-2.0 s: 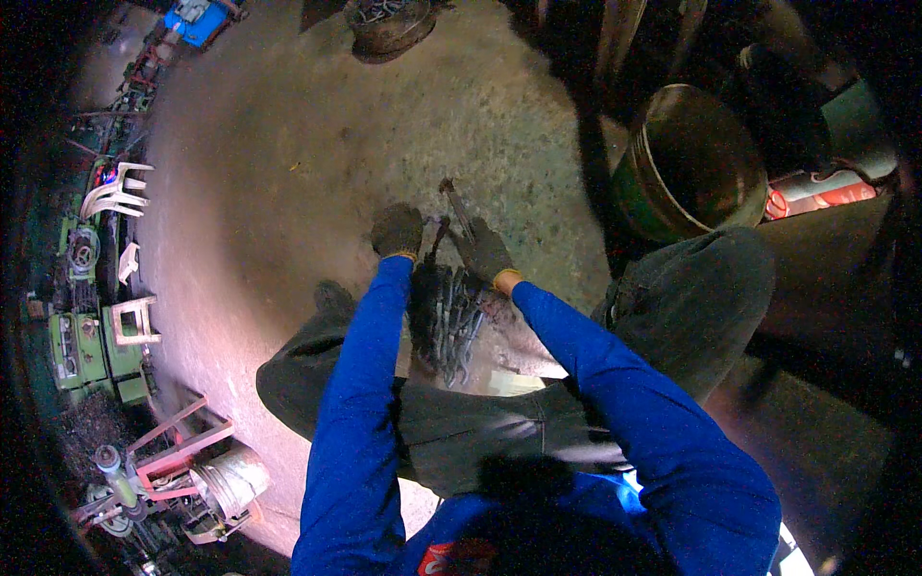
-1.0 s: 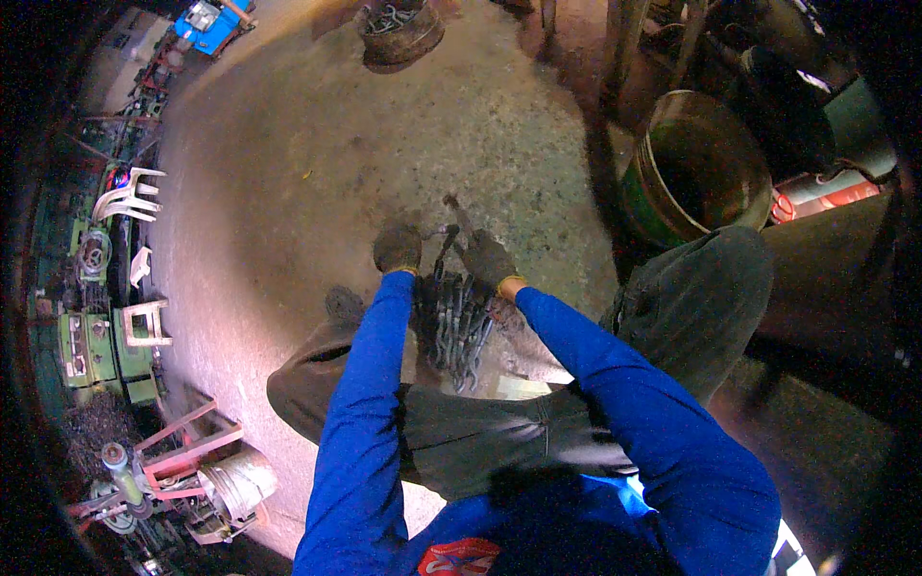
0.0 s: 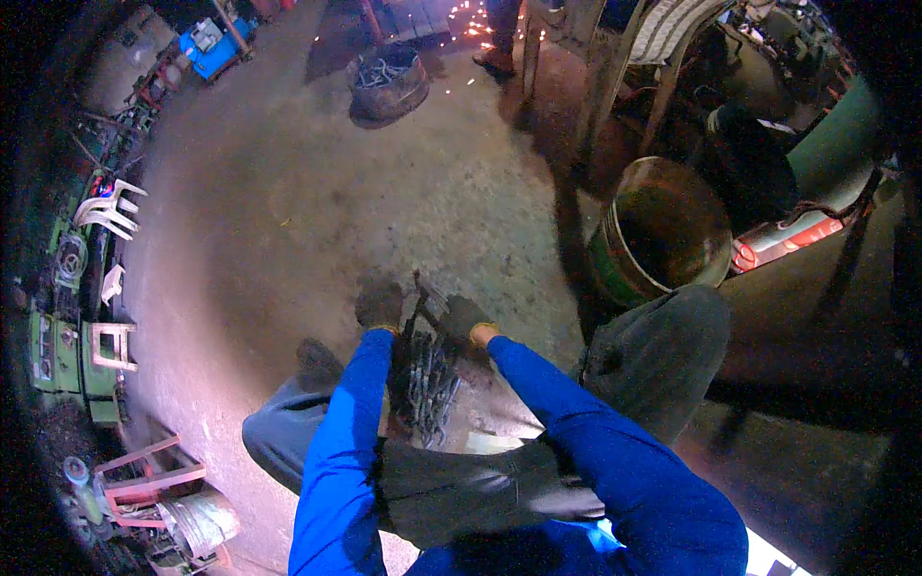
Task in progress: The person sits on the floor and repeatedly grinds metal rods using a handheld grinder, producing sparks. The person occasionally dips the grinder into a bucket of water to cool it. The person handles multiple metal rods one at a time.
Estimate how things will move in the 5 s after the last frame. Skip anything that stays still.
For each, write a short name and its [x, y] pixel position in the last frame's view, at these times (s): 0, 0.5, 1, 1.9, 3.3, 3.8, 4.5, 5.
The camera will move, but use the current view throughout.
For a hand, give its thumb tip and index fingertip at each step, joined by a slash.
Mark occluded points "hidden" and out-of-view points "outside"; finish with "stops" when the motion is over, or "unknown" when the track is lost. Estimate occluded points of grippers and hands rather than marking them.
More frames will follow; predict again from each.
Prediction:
bent metal rod with socket end: [412, 289] [406, 292] [403, 293] [411, 288] [402, 297] stops
left hand: [393, 287]/[386, 283] [385, 288]/[374, 281] [384, 284]/[376, 280] [386, 287]/[375, 287] [381, 286]/[369, 292] [376, 285]/[367, 287] [378, 286]/[367, 287] [378, 297]/[366, 295]

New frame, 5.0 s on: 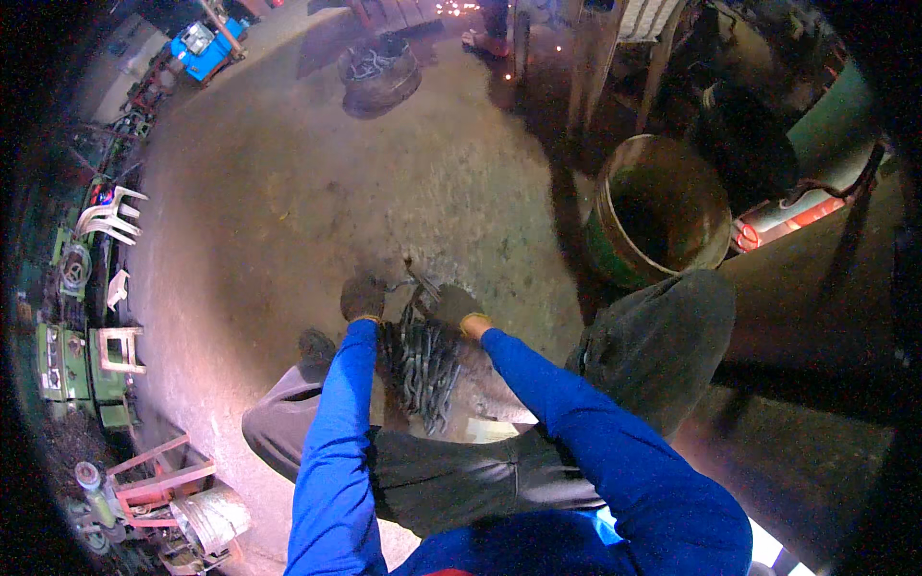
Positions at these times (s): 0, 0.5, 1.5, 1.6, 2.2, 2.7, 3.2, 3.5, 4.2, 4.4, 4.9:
small metal hammer: [422, 279] [437, 281] [439, 273] [440, 277] [438, 278] [443, 272] [448, 267] [442, 283] [432, 298] [455, 258] [435, 266]
bent metal rod with socket end: [402, 284] [408, 283] [413, 277] [410, 282] [410, 279] [415, 287] [422, 280] [420, 283] [407, 302] [426, 287] [420, 296]
left hand: [382, 283]/[370, 281] [390, 281]/[381, 277] [396, 268]/[394, 277] [387, 279]/[384, 281] [392, 273]/[388, 269] [398, 277]/[395, 276] [402, 275]/[399, 273] [402, 278]/[400, 277] [398, 285]/[396, 285] [405, 280]/[402, 279] [404, 280]/[404, 280]
right hand: [426, 306]/[439, 302] [444, 307]/[452, 302] [447, 298]/[456, 299] [442, 308]/[450, 308] [437, 302]/[452, 301] [448, 302]/[456, 296] [447, 307]/[453, 298] [440, 310]/[452, 305] [444, 315]/[447, 310] [446, 302]/[453, 294] [433, 302]/[443, 297]

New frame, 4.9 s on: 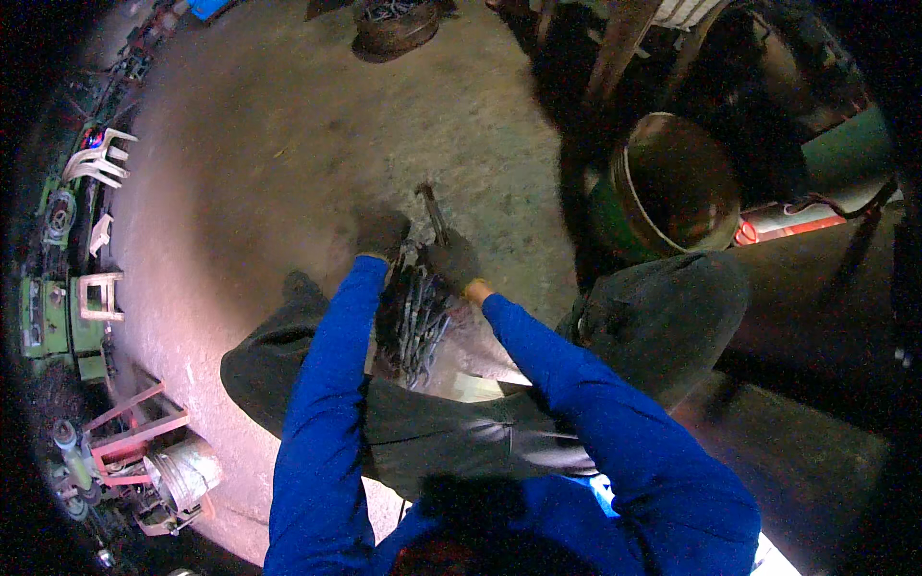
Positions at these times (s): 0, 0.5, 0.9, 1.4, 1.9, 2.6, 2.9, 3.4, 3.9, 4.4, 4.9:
small metal hammer: [434, 213] [445, 212] [438, 215] [441, 227] [446, 220] [423, 238] [436, 235] [436, 252] [435, 253] [451, 237] [440, 230]
left hand: [399, 225]/[399, 226] [392, 228]/[390, 223] [393, 231]/[389, 227] [394, 233]/[388, 229] [415, 224]/[406, 224] [385, 221]/[377, 209] [392, 223]/[386, 197] [389, 225]/[381, 199] [384, 223]/[373, 207] [403, 232]/[394, 227] [404, 236]/[399, 232]
right hand: [429, 249]/[439, 246] [433, 252]/[442, 249] [432, 253]/[441, 250] [430, 266]/[438, 257] [434, 259]/[448, 252] [430, 268]/[437, 264] [438, 262]/[445, 253] [439, 272]/[446, 265] [439, 275]/[447, 271] [445, 264]/[458, 263] [440, 260]/[448, 259]

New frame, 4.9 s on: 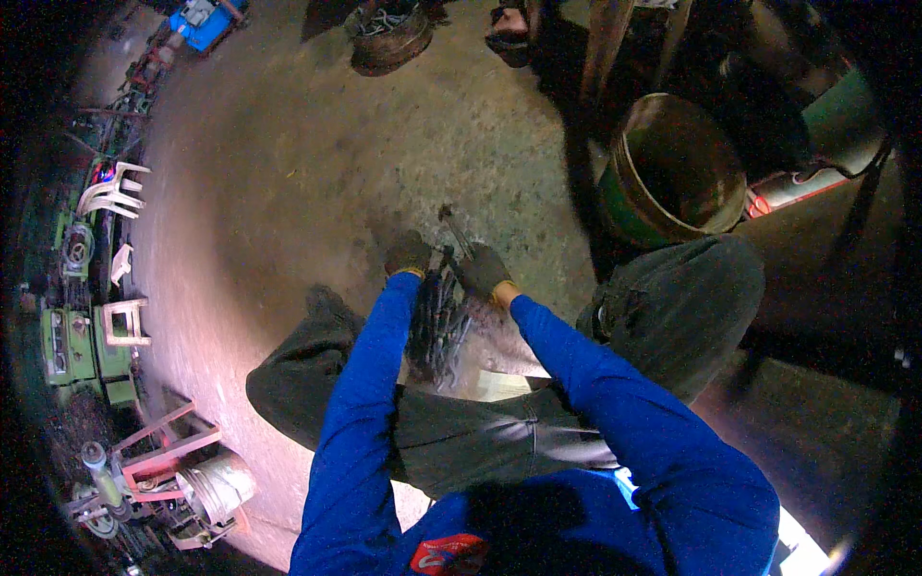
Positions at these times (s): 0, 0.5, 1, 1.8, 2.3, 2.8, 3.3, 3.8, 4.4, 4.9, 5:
small metal hammer: [457, 232] [450, 193] [460, 207] [459, 244] [470, 239] [459, 221] [473, 215] [473, 224] [506, 245] [505, 250] [537, 226]
bent metal rod with socket end: [438, 249] [436, 243] [440, 242] [438, 247] [444, 247] [442, 248] [446, 248] [455, 251] [391, 221] [224, 184] [234, 157]
left hand: [423, 241]/[418, 238] [419, 236]/[412, 235] [428, 237]/[426, 236] [425, 245]/[420, 242] [427, 248]/[429, 245] [422, 253]/[424, 252] [429, 248]/[431, 246] [440, 256]/[440, 250] [364, 240]/[372, 233] [144, 269]/[154, 245] [144, 252]/[151, 230]
right hand: [459, 261]/[467, 259] [446, 238]/[457, 234] [452, 245]/[465, 249] [460, 270]/[470, 271] [464, 266]/[472, 264] [453, 256]/[457, 250] [467, 252]/[477, 252] [463, 262]/[471, 258] [498, 264]/[498, 268] [497, 272]/[499, 276] [518, 263]/[521, 265]

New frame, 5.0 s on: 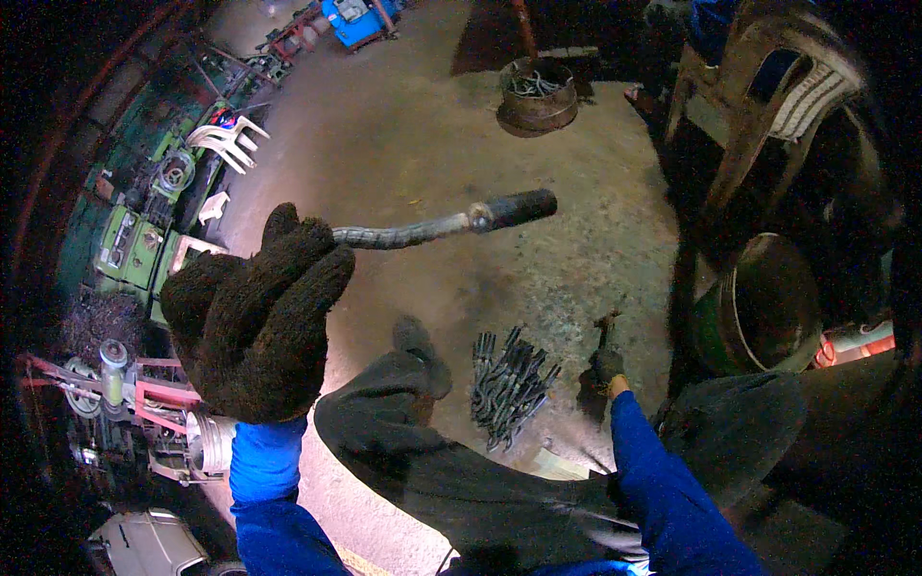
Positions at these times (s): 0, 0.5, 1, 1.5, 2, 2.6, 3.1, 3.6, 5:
small metal hammer: [606, 334] [588, 342] stops
bent metal rod with socket end: [436, 228] [421, 244] [441, 269] [470, 270] [485, 279] [485, 272] [479, 276] [467, 303] [486, 420]
left hand: [304, 267]/[333, 257] [291, 270]/[322, 259] [343, 282]/[345, 270] [440, 367]/[431, 359] [436, 355]/[427, 340] [438, 330]/[416, 316] [433, 302]/[421, 300] [430, 313]/[422, 315] [483, 414]/[471, 407]

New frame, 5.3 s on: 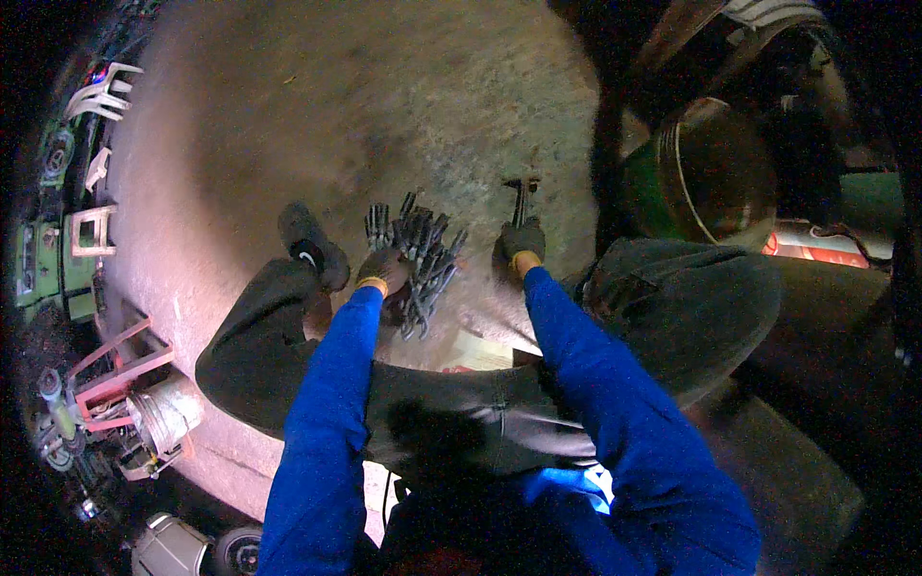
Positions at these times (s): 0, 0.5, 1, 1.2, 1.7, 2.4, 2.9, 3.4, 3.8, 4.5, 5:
small metal hammer: [520, 203] [531, 183] [544, 151] [526, 160] [538, 177] [531, 184] [562, 140] [552, 160] [553, 181] [556, 175] [556, 193]
left hand: [414, 266]/[404, 257] [442, 243]/[436, 226] [466, 258]/[460, 242] [449, 274]/[441, 267] [456, 276]/[451, 267] [455, 280]/[450, 267] [452, 288]/[446, 283] [449, 292]/[444, 286] [451, 294]/[445, 287] [452, 294]/[445, 289] [458, 290]/[453, 281]
right hand: [511, 223]/[518, 224] [526, 206]/[526, 211] [530, 183]/[543, 176] [520, 186]/[529, 189] [528, 200]/[540, 211] [524, 211]/[528, 214] [552, 177]/[556, 167] [542, 187]/[554, 191] [542, 204]/[549, 211] [545, 195]/[551, 204] [541, 213]/[545, 222]

